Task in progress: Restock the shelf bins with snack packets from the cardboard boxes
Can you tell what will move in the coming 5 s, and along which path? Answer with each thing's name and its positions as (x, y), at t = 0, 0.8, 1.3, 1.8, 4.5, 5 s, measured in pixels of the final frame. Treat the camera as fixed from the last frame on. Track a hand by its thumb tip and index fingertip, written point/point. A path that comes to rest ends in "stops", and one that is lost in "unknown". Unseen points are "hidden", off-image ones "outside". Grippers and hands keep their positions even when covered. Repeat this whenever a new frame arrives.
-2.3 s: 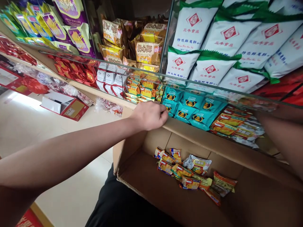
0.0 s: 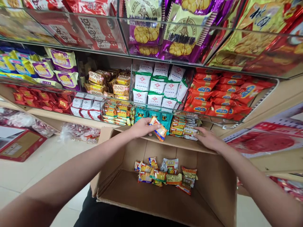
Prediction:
orange and blue snack packet: (159, 129) (158, 118) (183, 163) (183, 171) hidden hidden
pale yellow snack packet with orange edge: hidden (207, 135) (195, 162) (183, 186) (174, 181) (174, 181)
left hand: (160, 125)/(158, 126) (155, 123)/(157, 114) (187, 172)/(179, 159) (182, 176)/(173, 167) (147, 129)/(145, 132) (147, 129)/(145, 133)
right hand: (193, 132)/(193, 128) (215, 144)/(210, 136) (218, 185)/(222, 168) (188, 194)/(186, 186) unknown

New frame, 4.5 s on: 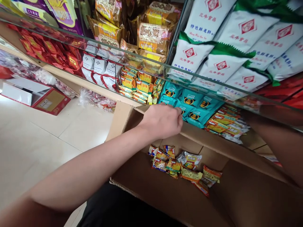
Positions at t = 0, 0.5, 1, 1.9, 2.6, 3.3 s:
orange and blue snack packet: (159, 154) (159, 154) (159, 154) (159, 154) (160, 153) (190, 179)
left hand: (182, 116)/(174, 119) (181, 117)/(174, 120) (181, 116)/(173, 119) (186, 141)/(186, 135) (165, 159)/(161, 154) (194, 192)/(192, 177)

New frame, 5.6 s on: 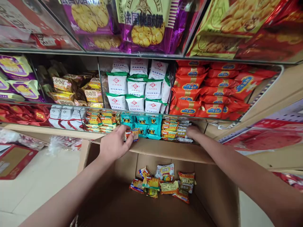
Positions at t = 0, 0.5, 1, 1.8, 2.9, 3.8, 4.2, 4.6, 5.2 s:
orange and blue snack packet: (132, 134) (131, 135) (132, 135) (133, 135) hidden hidden (175, 137) (147, 138) (147, 138)
left hand: (132, 133)/(128, 130) (133, 133)/(130, 130) (132, 134)/(129, 131) (133, 134)/(131, 131) (185, 131)/(189, 126) (184, 134)/(185, 125) (179, 141)/(180, 138) (139, 140)/(141, 141) (136, 140)/(135, 144)

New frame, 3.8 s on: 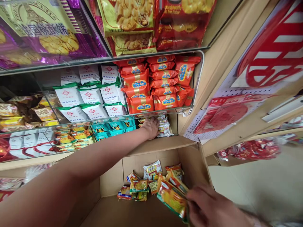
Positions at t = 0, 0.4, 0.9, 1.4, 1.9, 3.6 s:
orange and blue snack packet: hidden (149, 137) (123, 146) stops
left hand: (161, 132)/(161, 122) (148, 141)/(152, 137) (109, 151)/(114, 150) (106, 152)/(109, 156) (105, 153)/(106, 158) (106, 153)/(106, 158)

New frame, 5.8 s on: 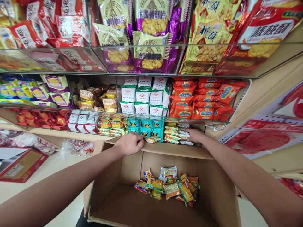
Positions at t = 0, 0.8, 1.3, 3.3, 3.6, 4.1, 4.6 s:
bunch of white snack packets: (185, 134) (165, 138) (146, 134) (255, 193) (197, 143) (184, 137) (184, 135)
left hand: (142, 141)/(141, 145) (163, 144)/(166, 133) (150, 138)/(148, 129) (159, 179)/(166, 175) (149, 139)/(147, 142) (143, 140)/(142, 144) (143, 141)/(143, 144)
right hand: (189, 141)/(184, 134) (173, 144)/(170, 133) (186, 144)/(188, 145) (254, 202)/(260, 183) (200, 142)/(201, 133) (188, 137)/(185, 136) (189, 138)/(188, 132)

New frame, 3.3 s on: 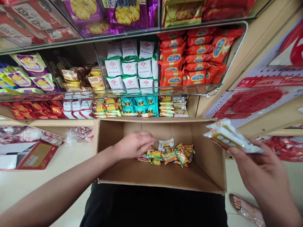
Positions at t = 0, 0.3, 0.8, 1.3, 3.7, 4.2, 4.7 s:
bunch of white snack packets: (232, 137) (183, 107) (173, 107) (174, 107) (171, 107) hidden hidden
left hand: (151, 144)/(157, 142) (139, 113)/(139, 117) (135, 115)/(135, 120) stops
right hand: (232, 148)/(240, 134) (190, 110)/(191, 102) (181, 110)/(178, 109) (182, 111)/(182, 107) unknown

